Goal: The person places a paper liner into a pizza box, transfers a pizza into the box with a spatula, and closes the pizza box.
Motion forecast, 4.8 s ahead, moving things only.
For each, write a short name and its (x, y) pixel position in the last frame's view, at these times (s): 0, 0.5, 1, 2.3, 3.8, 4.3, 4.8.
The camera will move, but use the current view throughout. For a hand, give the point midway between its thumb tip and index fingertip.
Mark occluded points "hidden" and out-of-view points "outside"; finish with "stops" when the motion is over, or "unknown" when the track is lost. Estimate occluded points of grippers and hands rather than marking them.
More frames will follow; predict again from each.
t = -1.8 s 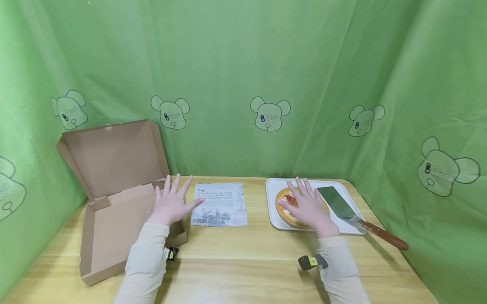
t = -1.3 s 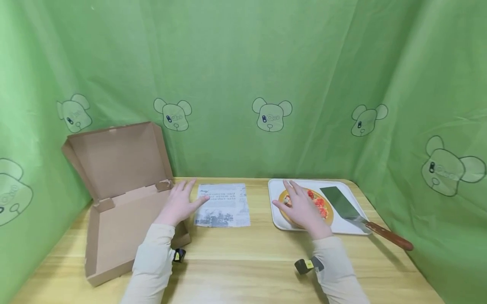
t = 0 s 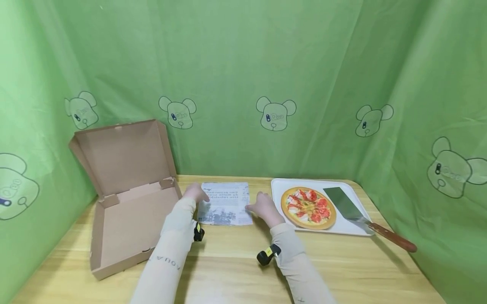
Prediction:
printed paper liner: (225, 203) (225, 203) (227, 201) (227, 200) (205, 189) (174, 189) (148, 190)
left hand: (218, 197) (217, 200) (219, 201) (218, 196) (194, 189) (163, 192) (138, 197)
right hand: (264, 202) (262, 206) (262, 208) (262, 206) (255, 192) (246, 195) (231, 200)

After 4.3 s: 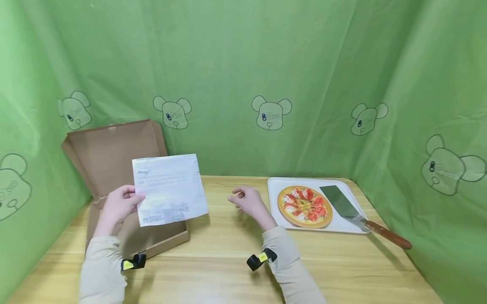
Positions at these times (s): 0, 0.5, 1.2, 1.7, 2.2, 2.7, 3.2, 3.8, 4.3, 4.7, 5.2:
printed paper liner: (169, 190) (142, 191) (124, 196) (124, 200) (131, 204) (135, 210) (137, 215) (137, 220) stops
left hand: (158, 193) (133, 198) (116, 206) (115, 209) (118, 210) (123, 214) (126, 216) (126, 218) (123, 217) (118, 215) (119, 215)
right hand: (242, 195) (227, 200) (204, 214) (199, 222) stops

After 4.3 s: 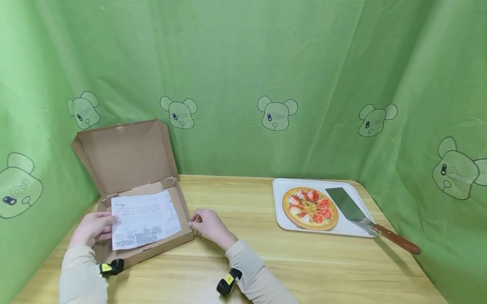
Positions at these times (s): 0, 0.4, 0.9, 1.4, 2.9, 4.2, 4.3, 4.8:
right hand: (203, 222) (203, 222) (202, 222) (203, 222) (212, 210) (268, 203) (273, 204) (301, 207)

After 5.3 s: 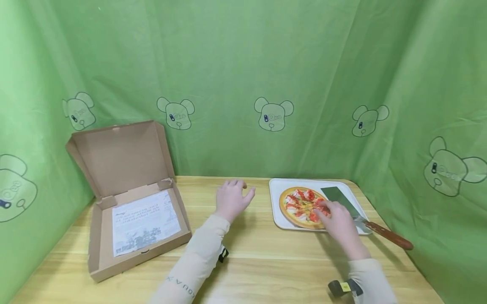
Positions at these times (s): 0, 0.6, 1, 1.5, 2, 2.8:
left hand: (261, 188) (276, 194) (282, 197) (284, 202) stops
right hand: (328, 206) (344, 205) (351, 205) (357, 204) (361, 204) (376, 220)

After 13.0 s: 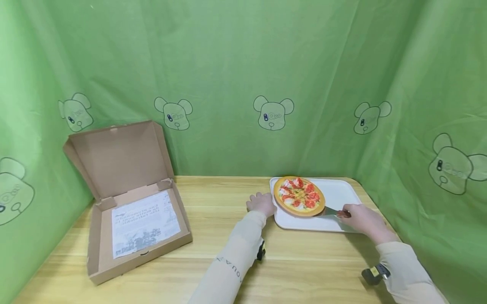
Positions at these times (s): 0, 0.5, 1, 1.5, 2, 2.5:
small pizza: (299, 196) (301, 197) (304, 199) (308, 200) (310, 199) (312, 198)
metal spatula with wooden handle: (330, 211) (333, 212) (337, 214) (340, 214) (343, 213) (345, 212)
right hand: (352, 218) (356, 218) (361, 221) (364, 221) (366, 220) (368, 220)

